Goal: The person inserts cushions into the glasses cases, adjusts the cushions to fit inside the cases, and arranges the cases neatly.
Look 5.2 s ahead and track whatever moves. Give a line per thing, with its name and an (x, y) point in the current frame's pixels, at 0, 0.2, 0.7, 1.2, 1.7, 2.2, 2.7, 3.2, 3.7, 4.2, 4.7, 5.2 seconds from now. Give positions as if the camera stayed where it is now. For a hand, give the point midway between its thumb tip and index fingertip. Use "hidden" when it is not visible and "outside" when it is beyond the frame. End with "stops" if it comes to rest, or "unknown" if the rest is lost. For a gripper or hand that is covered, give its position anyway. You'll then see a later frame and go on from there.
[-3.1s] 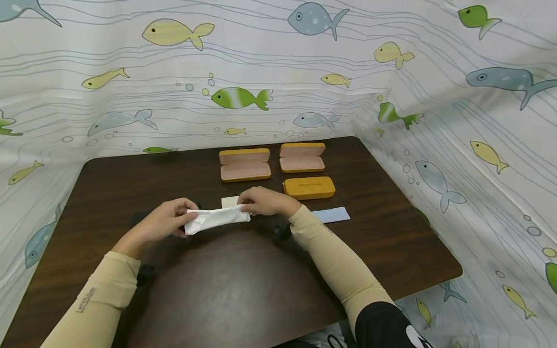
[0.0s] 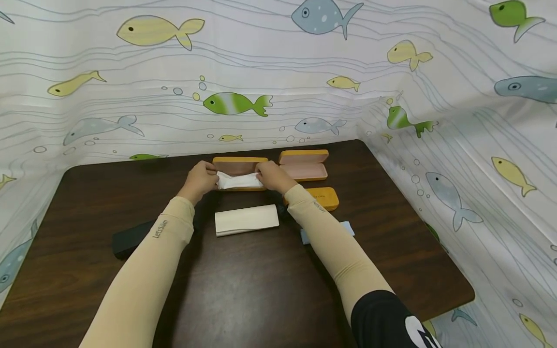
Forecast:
orange glasses case: (240, 171) (240, 171) (240, 173) (240, 174) (238, 177) (239, 179) (240, 180) (242, 181) stops
light blue folded cloth: (346, 228) (346, 228) (346, 228) (346, 228) (346, 228) (346, 228) (346, 228) (346, 228) (346, 228) (346, 228) (346, 228) (351, 244)
left hand: (209, 172) (208, 170) (206, 161) (212, 165) (207, 173) (209, 187) (208, 189) (217, 185) (244, 190) (288, 219) (304, 232) (307, 234)
right hand: (250, 176) (250, 177) (252, 163) (254, 165) (258, 175) (257, 187) (256, 187) (261, 186) (282, 186) (319, 201) (340, 223) (344, 229)

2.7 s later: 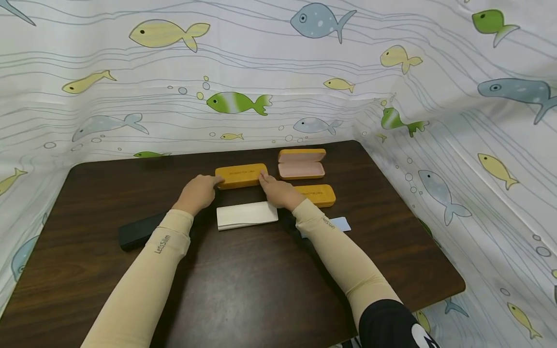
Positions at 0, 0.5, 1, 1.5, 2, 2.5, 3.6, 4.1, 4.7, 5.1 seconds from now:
light blue folded cloth: (339, 224) (339, 224) (339, 224) (339, 224) (339, 224) (328, 226) (324, 207) (316, 189) (305, 169) (302, 166)
left hand: (210, 184) (218, 181) (245, 185) (286, 213) (301, 225) (304, 228) (302, 207) (289, 182) (276, 160) (272, 157)
right hand: (256, 183) (261, 182) (281, 182) (316, 197) (336, 218) (340, 224) (339, 203) (330, 184) (319, 164) (315, 162)

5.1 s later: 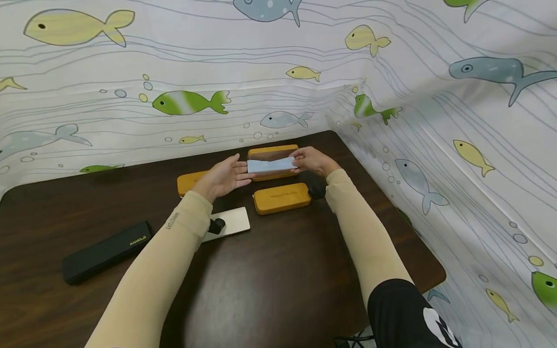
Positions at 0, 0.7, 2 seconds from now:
left hand: (237, 159) (236, 161) (248, 159)

